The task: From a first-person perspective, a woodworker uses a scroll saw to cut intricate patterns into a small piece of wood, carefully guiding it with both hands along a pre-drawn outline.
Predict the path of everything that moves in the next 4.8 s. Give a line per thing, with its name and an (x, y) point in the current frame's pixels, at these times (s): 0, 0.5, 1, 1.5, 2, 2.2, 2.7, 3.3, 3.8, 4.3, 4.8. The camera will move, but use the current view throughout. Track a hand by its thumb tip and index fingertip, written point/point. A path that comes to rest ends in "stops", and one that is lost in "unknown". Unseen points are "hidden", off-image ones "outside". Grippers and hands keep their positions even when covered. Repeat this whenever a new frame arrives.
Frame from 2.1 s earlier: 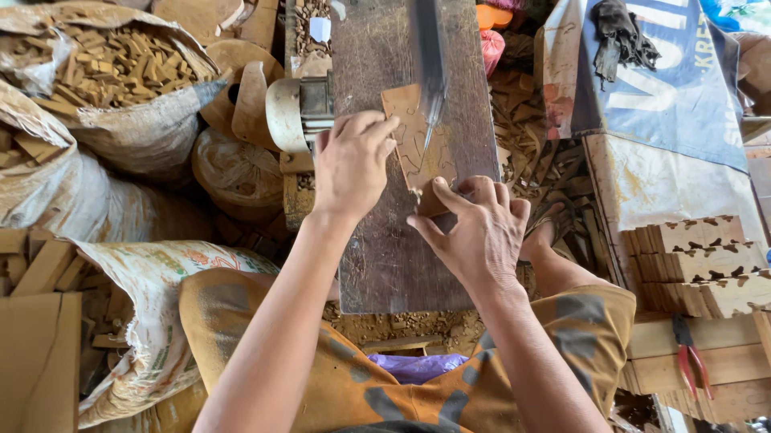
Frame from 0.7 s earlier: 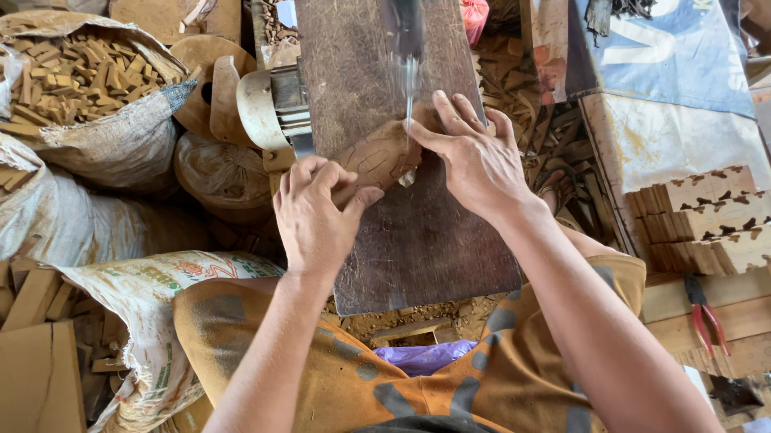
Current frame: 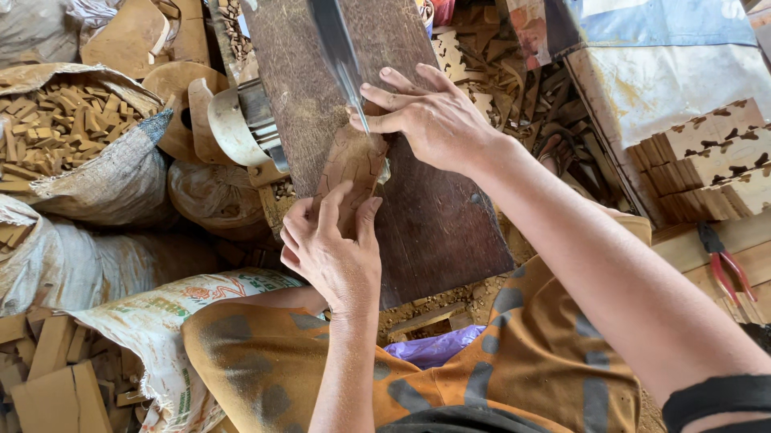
small wooden board with drawn pattern: (357, 166) (352, 150) (356, 124) (356, 119) (359, 112) (386, 74) (505, 170) (391, 251) (380, 218) (381, 203) (381, 200)
small wood offcut: hidden hidden hidden hidden (367, 142) (367, 141) (231, 331) hidden hidden hidden hidden
left hand: (377, 198)/(351, 189) (352, 196)/(347, 176) (347, 152)/(347, 132) (365, 138)/(348, 122) (362, 133)/(337, 112) (361, 137)/(348, 120) (229, 346)/(225, 337) (254, 388)/(231, 361) (390, 276)/(351, 242) (392, 258)/(356, 231) (389, 253)/(354, 228)
right hand: (408, 116)/(351, 122) (414, 141)/(381, 128) (415, 179)/(406, 137) (411, 171)/(408, 140) (410, 159)/(403, 122) (419, 144)/(423, 99) (568, 224)/(579, 196) (452, 220)/(415, 209) (445, 181)/(402, 163) (444, 167)/(395, 146) (441, 164)/(393, 143)

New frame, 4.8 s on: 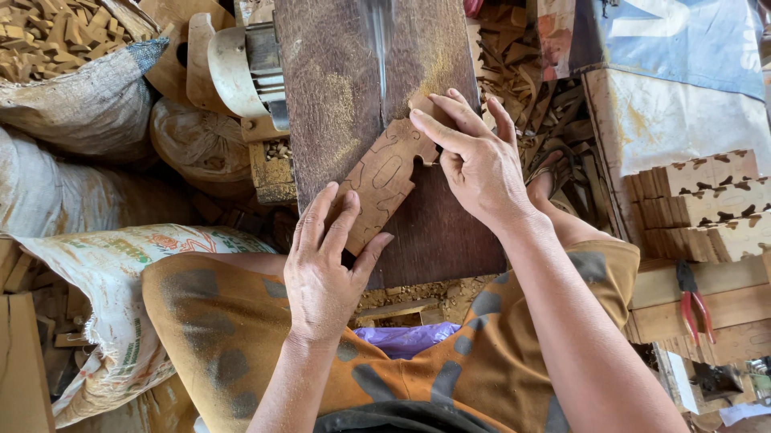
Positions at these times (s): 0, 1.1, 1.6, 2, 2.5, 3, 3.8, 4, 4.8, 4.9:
small wooden board with drawn pattern: (388, 172) (384, 167) (377, 160) (366, 138) (354, 117) (355, 135) (366, 165) (374, 169) (398, 159) (404, 152)
left hand: (387, 229)/(355, 195) (381, 224)/(353, 188) (350, 222)/(335, 175) (322, 136)/(319, 108) (331, 96)/(332, 76) (313, 124)/(315, 115) (321, 233)/(325, 193) (346, 246)/(342, 219) (433, 243)/(402, 208) (446, 239)/(410, 203)
right hand: (456, 147)/(411, 114) (454, 139)/(408, 110) (445, 155)/(414, 125) (406, 202)/(411, 155) (371, 194)/(394, 156) (408, 180)/(407, 141) (411, 127)/(401, 106) (408, 120)/(395, 99) (384, 107)/(360, 82) (379, 106)/(353, 83)

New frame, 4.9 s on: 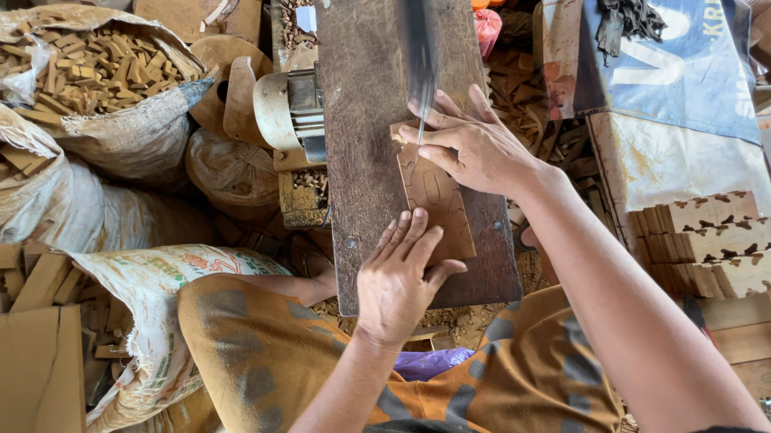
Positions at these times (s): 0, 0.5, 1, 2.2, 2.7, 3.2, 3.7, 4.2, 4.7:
small wooden board with drawn pattern: (434, 186) (442, 180) (444, 170) (439, 175) (429, 171) (427, 155) (426, 153) (430, 149) (418, 145)
left hand: (470, 265)/(438, 231) (483, 244)/(465, 214) (494, 229)/(472, 204) (431, 225)/(430, 210) (413, 132)/(395, 99) (408, 145)/(396, 86) (404, 156)/(398, 114) (398, 161)/(382, 125) (393, 161)/(374, 132)
right hand: (413, 146)/(390, 126) (414, 151)/(381, 139) (406, 149)/(374, 138) (416, 152)/(396, 124) (419, 174)/(430, 141) (441, 224)/(450, 165) (455, 195)/(447, 150) (461, 181)/(446, 144) (468, 171)/(439, 139)

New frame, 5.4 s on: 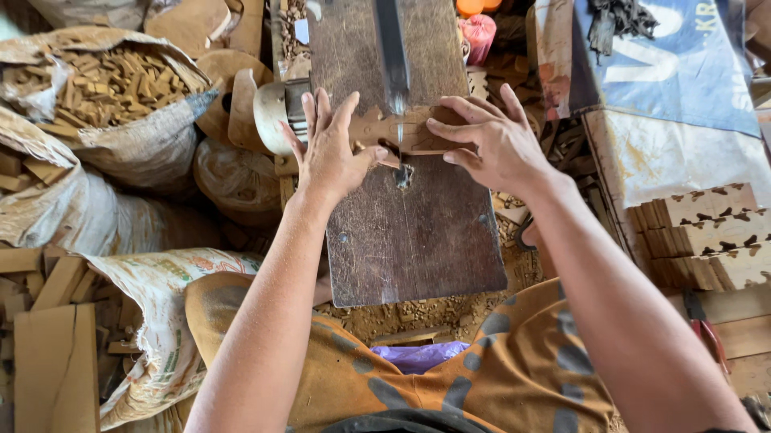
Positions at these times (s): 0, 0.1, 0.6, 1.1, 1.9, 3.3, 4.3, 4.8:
small wooden board with drawn pattern: (407, 130) (419, 115) (495, 195) (449, 229) (405, 202) (403, 192) (389, 184) (383, 164)
small wood offcut: (388, 158) (389, 161) (221, 317) hidden hidden hidden hidden hidden
left hand: (386, 150)/(356, 96) (386, 153)/(368, 104) (222, 324)/(221, 307) (243, 340)/(232, 302) (395, 263)/(374, 230) (390, 253)/(371, 221) (346, 221)/(342, 184) (363, 137)/(355, 125)
right hand: (444, 157)/(428, 125) (446, 150)/(437, 114) (492, 238)/(486, 197) (504, 237)/(483, 186) (431, 190)/(426, 163) (427, 182)/(420, 155) (438, 210)/(426, 171) (391, 217)/(408, 181)

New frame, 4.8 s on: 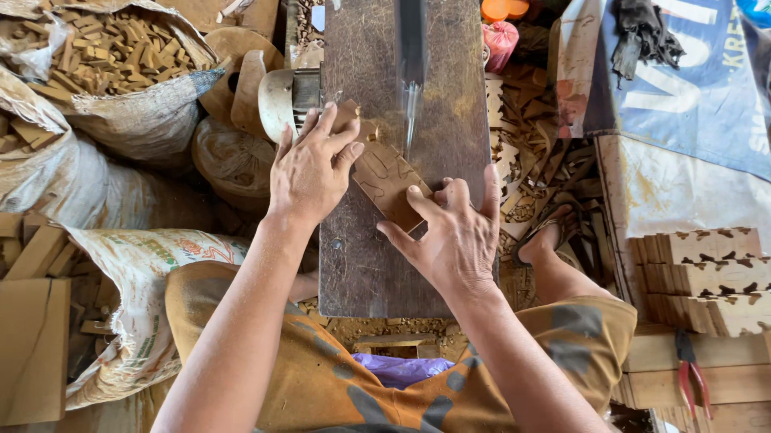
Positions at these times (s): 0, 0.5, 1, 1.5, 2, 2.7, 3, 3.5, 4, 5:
small wooden board with drawn pattern: (383, 171) (380, 167) (382, 187) (391, 201) (413, 204) (429, 188) (431, 192) (421, 179) (424, 171) (424, 168)
left hand: (365, 140)/(358, 126) (352, 141)/(355, 126) (333, 204)/(331, 183) (347, 264)/(346, 248) (422, 287)/(408, 260) (485, 258)/(453, 238) (374, 150)/(369, 149) (395, 146)/(381, 140) (395, 143)/(381, 137) (401, 123)/(394, 115)
right hand: (385, 227)/(407, 192) (388, 221)/(410, 187) (420, 198)/(424, 178) (419, 179)/(419, 161) (413, 167)/(401, 147) (412, 161)/(388, 142) (406, 161)/(415, 92) (436, 194)/(442, 157) (444, 178)/(442, 138) (398, 207)/(450, 151)

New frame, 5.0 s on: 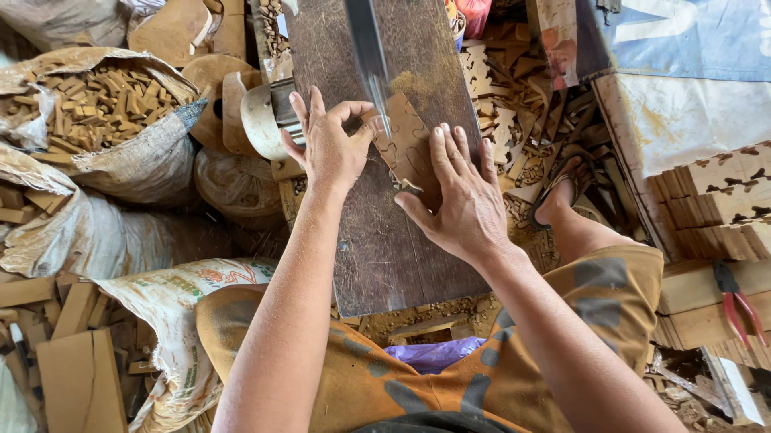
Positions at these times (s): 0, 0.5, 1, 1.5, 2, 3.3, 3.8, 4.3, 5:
small wooden board with drawn pattern: (413, 154) (414, 154) (418, 153) (404, 147) (396, 146) (446, 118) (512, 245) (444, 314) (350, 383)
small wood offcut: hidden hidden hidden hidden (398, 167) (346, 191) hidden hidden hidden
left hand: (381, 115)/(372, 108) (382, 113)/(371, 105) (381, 141)/(375, 100) (382, 162)/(370, 126) (382, 163)/(357, 133) (343, 200)/(325, 180) unknown
right hand: (394, 198)/(435, 132) (399, 195)/(434, 128) (407, 188)/(408, 113) (423, 174)/(401, 128) (421, 162)/(396, 128) (462, 152)/(468, 113) (537, 282)/(552, 230) (477, 345)/(484, 293) (374, 422)/(395, 371)

